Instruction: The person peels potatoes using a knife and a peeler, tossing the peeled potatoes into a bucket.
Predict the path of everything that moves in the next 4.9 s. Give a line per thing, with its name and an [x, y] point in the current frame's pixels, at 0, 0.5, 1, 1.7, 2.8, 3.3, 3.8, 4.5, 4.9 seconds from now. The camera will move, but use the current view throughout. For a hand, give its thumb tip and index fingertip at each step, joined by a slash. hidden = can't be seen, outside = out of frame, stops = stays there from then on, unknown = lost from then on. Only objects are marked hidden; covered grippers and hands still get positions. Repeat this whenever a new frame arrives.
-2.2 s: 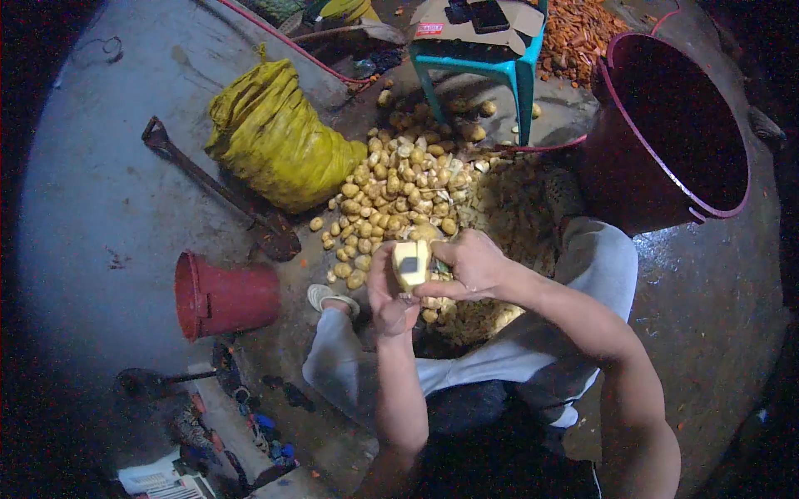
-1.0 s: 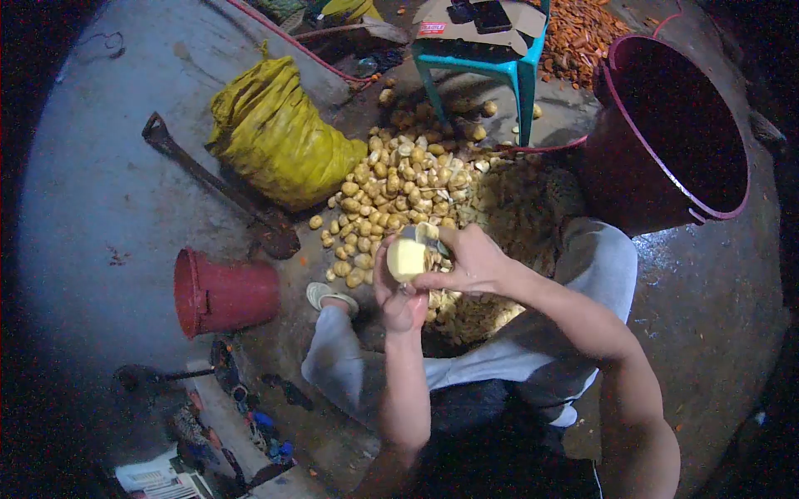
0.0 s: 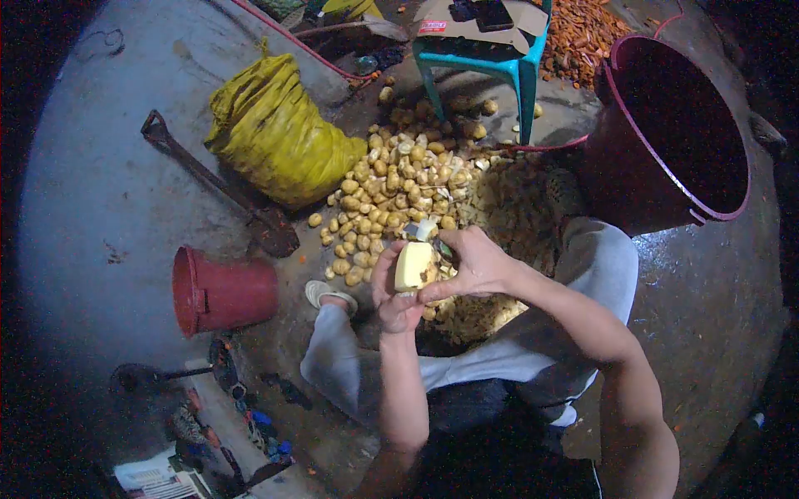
small knife: [424, 237] [413, 261] [421, 237] [421, 237] [426, 234] [424, 262] [423, 238] [417, 278] [425, 236]
right hand: [425, 297]/[450, 257] [421, 281]/[452, 257] [423, 305]/[448, 260] [417, 285]/[446, 254] [422, 302]/[449, 252] [424, 303]/[454, 262] [426, 306]/[452, 259] [420, 300]/[453, 264] [422, 299]/[452, 258]

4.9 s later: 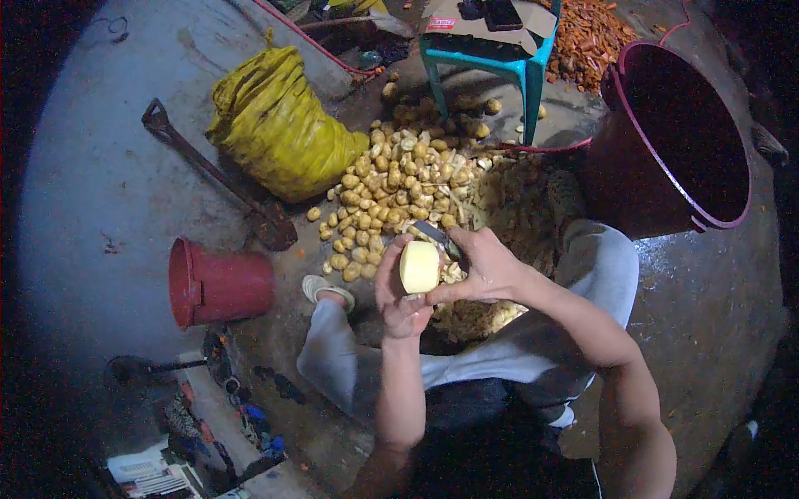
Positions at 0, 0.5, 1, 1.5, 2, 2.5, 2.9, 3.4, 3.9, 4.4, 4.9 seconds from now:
pale peeled potato: [419, 267] [420, 266] [424, 261] [426, 261] [433, 278] [434, 283] [417, 264] [426, 288] [418, 277] [426, 263] [418, 261]
small knife: [433, 233] [427, 260] [437, 242] [441, 232] [436, 243] [434, 258] [427, 280] [430, 255] [428, 275] [442, 237] [438, 233]
left hand: [423, 299]/[410, 236] [427, 292]/[403, 239] [412, 278]/[400, 254] [413, 286]/[405, 260] [434, 307]/[413, 255] [432, 309]/[421, 251] [441, 292]/[398, 244] [428, 319]/[417, 257] [423, 308]/[403, 249] [413, 280]/[404, 253] [410, 280]/[400, 251]
right hand: [430, 298]/[459, 256] [430, 298]/[466, 268] [439, 265]/[463, 260] [437, 252]/[452, 250] [439, 310]/[452, 257] [440, 327]/[459, 270] [428, 298]/[453, 261] [440, 324]/[461, 267] [430, 311]/[460, 275] [439, 267]/[462, 259] [439, 252]/[456, 259]

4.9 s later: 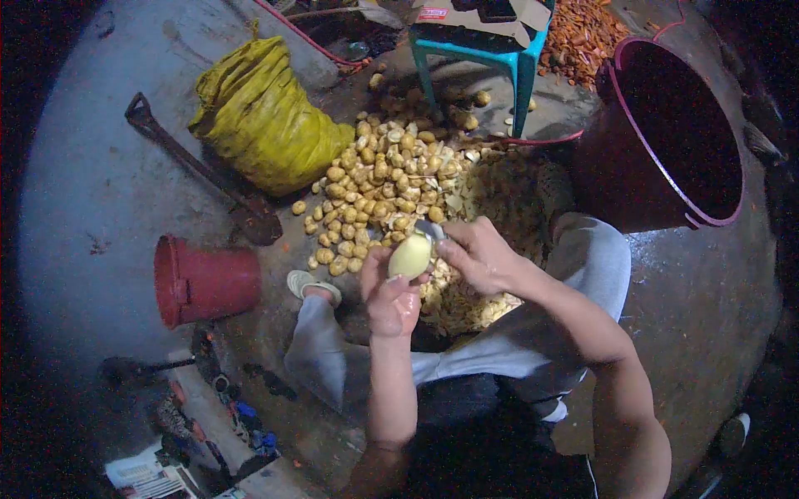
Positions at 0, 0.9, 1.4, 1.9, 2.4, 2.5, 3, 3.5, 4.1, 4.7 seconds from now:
pale peeled potato: [409, 258] [312, 246] [316, 246] [406, 283] [413, 276] [415, 276] [408, 287] [407, 281] [400, 279] [393, 273]
small knife: [431, 230] [449, 232] [491, 212] [476, 234] [475, 231] [479, 232] [497, 200] [479, 202] [487, 192] [484, 196]
green Y-shaped peeler: [455, 233] [455, 233] [451, 241] [442, 258] [442, 258] [444, 258] [458, 235] [449, 244] [448, 237] [442, 244]
left hand: [401, 278]/[390, 248] [322, 256]/[307, 233] [324, 260]/[313, 232] [407, 304]/[406, 266] [415, 294]/[417, 258] [414, 295]/[417, 259] [409, 305]/[414, 272] [404, 301]/[407, 264] [399, 297]/[403, 260] [391, 290]/[395, 254]
right hand: [432, 249]/[448, 255] [446, 252]/[447, 228] [484, 225]/[487, 215] [451, 259]/[453, 231] [445, 261]/[454, 234] [449, 260]/[456, 232] [463, 232]/[474, 211] [450, 243]/[459, 216] [453, 232]/[464, 205] [448, 240]/[457, 211]

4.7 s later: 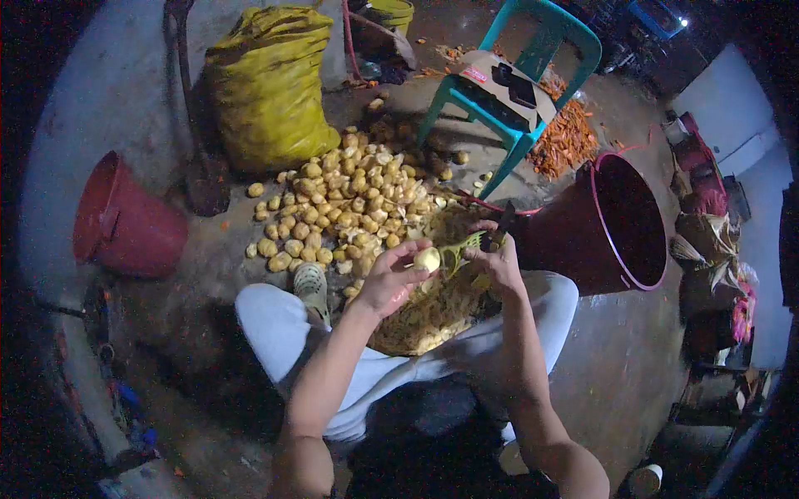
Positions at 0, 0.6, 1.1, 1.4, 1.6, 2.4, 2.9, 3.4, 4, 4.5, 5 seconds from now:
pale peeled potato: [427, 259] [432, 267] [431, 263] [434, 263] [431, 260] [429, 253] [432, 273] [430, 260] [429, 270] [419, 258] [489, 256]
small knife: [504, 222] [500, 224] [504, 222] [504, 221] [508, 218] [516, 220] [511, 216] [517, 220] [509, 224] [515, 219] [560, 245]
green Y-shaped peeler: [459, 251] [457, 254] [458, 255] [457, 252] [465, 247] [467, 238] [464, 244] [470, 247] [461, 258] [469, 246] [540, 292]
left hand: [426, 273]/[429, 245] [428, 280]/[430, 251] [429, 279]/[431, 249] [428, 278]/[430, 251] [425, 271]/[428, 244] [418, 265]/[424, 242] [438, 285]/[437, 265] [421, 266]/[428, 248] [431, 278]/[429, 258] [402, 246]/[420, 256] [485, 258]/[489, 255]
right hand: [465, 249]/[476, 229] [461, 253]/[473, 230] [461, 256]/[472, 231] [463, 250]/[474, 223] [465, 246]/[477, 221] [472, 238]/[486, 219] [473, 248]/[480, 227] [476, 243]/[487, 224] [469, 244]/[479, 226] [478, 240]/[490, 225] [539, 284]/[530, 256]

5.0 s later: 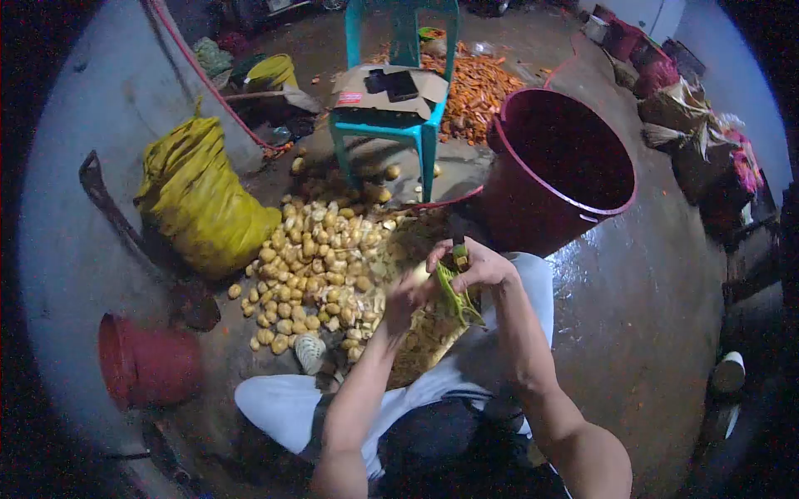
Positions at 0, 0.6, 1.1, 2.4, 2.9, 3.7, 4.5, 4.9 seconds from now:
small knife: [458, 242] [458, 248] [409, 261] [416, 275] [398, 269] [363, 271] [370, 283] [359, 299]
green Y-shaped peeler: [459, 299] [434, 290] [396, 298] [397, 298] [384, 300] [365, 296] [372, 317] [369, 317]
large yellow-brown potato: hidden hidden hidden [288, 355] [281, 348] [342, 277] [324, 304] [334, 301]
left hand: [416, 276]/[422, 269] [391, 335]/[388, 334] [322, 325]/[321, 324] [288, 347]/[279, 351] [277, 336]/[279, 338] [352, 290]/[339, 264] [303, 313]/[325, 291] [335, 310]/[324, 286]
right hand: [448, 296]/[433, 268] [446, 270]/[445, 251] [411, 268]/[407, 257] [417, 283]/[414, 267] [401, 280]/[399, 269] [378, 287]/[370, 266] [384, 307]/[384, 290] [375, 324]/[367, 296]

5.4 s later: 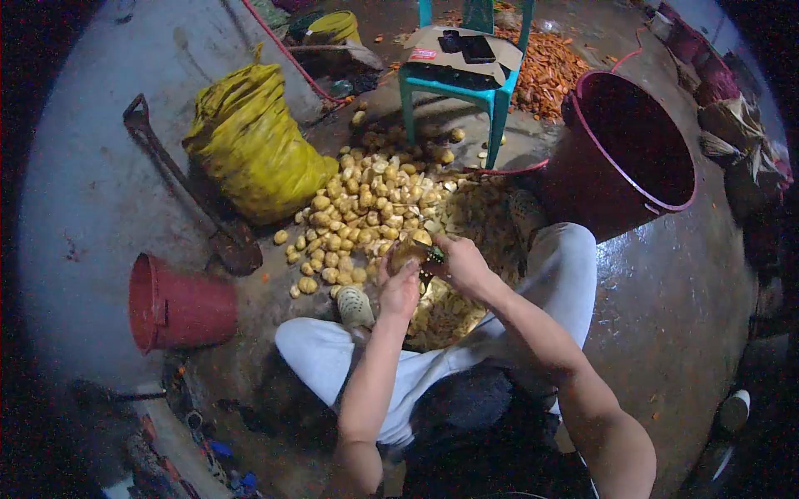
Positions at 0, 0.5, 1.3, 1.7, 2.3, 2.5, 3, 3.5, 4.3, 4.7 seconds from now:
small knife: [424, 246] [447, 231] [447, 235] [424, 238] [424, 241] [421, 250] [418, 262] [428, 241] [412, 275] [428, 244]
green Y-shaped peeler: [429, 264] [435, 260] [422, 246] hidden hidden hidden hidden hidden hidden hidden
large yellow-brown potato: [409, 252] [399, 247] [382, 253] [402, 257] [413, 267] [412, 264] [413, 258] [412, 266] [411, 257] [410, 267]
left hand: [414, 263]/[398, 241] [382, 268]/[385, 224] [375, 256]/[378, 241] [391, 277]/[397, 238] [407, 295]/[410, 242] [409, 297]/[404, 241] [408, 280]/[405, 239] [408, 292]/[411, 243] [410, 284]/[401, 238] [407, 291]/[409, 245]
right hand: [437, 265]/[433, 240] [455, 252]/[451, 241] [455, 250]/[452, 240] [421, 262]/[430, 267] [421, 291]/[427, 261] [420, 287]/[431, 264] [424, 270]/[433, 278] [418, 288]/[435, 266] [421, 284]/[432, 272] [418, 294]/[436, 258]

